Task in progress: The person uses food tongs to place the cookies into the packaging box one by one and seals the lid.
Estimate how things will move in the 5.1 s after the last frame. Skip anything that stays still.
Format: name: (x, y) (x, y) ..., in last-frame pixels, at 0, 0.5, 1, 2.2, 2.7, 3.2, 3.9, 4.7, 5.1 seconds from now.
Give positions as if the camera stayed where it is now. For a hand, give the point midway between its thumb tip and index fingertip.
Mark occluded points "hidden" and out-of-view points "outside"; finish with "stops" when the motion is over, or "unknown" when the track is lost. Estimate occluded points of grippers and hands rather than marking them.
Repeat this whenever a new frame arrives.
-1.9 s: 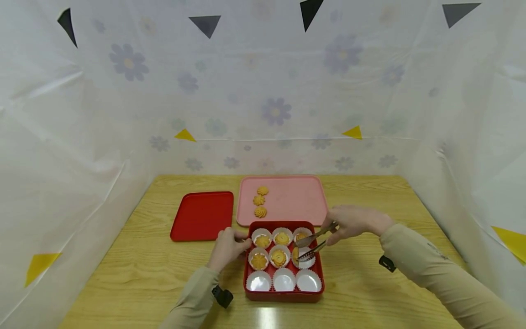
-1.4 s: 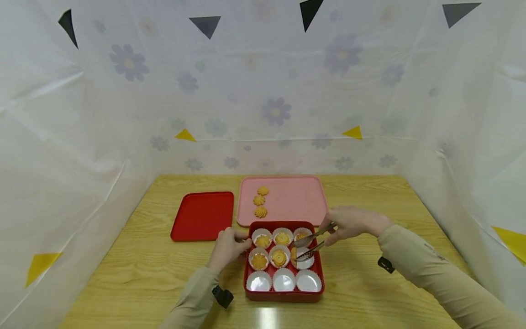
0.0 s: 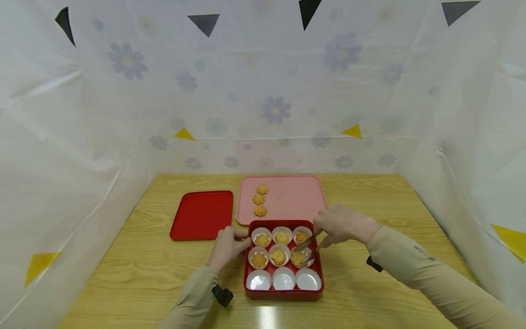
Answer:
metal food tongs: (311, 246) (309, 247) (309, 246) (314, 242) (317, 244) (315, 249) (319, 242) (295, 209) (283, 207)
right hand: (322, 246) (322, 246) (322, 244) (327, 240) (331, 245) (331, 248) (326, 241) (306, 220) (293, 213)

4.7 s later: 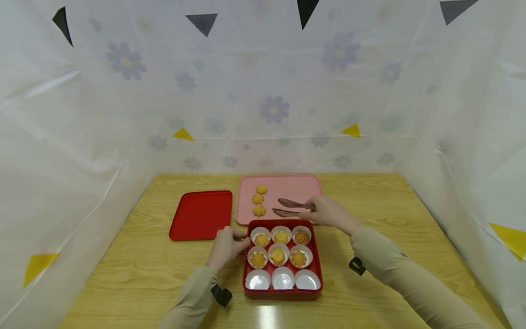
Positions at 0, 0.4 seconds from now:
metal food tongs: (294, 208) (282, 206)
right hand: (305, 219) (292, 213)

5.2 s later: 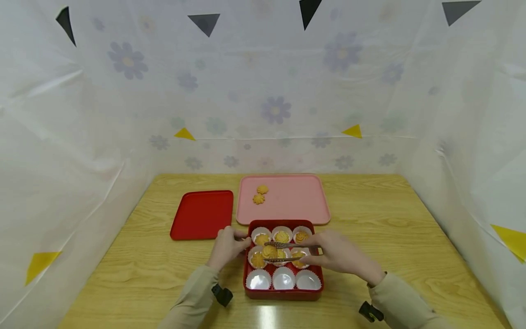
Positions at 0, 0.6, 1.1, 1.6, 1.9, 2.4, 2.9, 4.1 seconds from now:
metal food tongs: (289, 252) (279, 271) (275, 273) (275, 272) (277, 271) (282, 259) (292, 229) (281, 198)
golden butter cookie: (270, 252) (261, 276) (258, 278) stops
right hand: (301, 258) (291, 272) (288, 274) (288, 274) (290, 272) (292, 261) (299, 238) (291, 209)

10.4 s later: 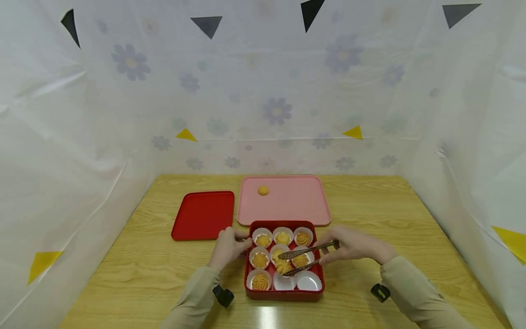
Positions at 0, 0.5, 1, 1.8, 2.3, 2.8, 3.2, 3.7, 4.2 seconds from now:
metal food tongs: (306, 259) (304, 266) (301, 268) (301, 268) (301, 258) (301, 240) (301, 219) (299, 202) (287, 192)
golden butter cookie: (284, 266) (284, 275) (283, 278) (283, 281) stops
right hand: (319, 261) (315, 264) (315, 265) (314, 264) (314, 258) (312, 244) (311, 227) (307, 209) (299, 201)

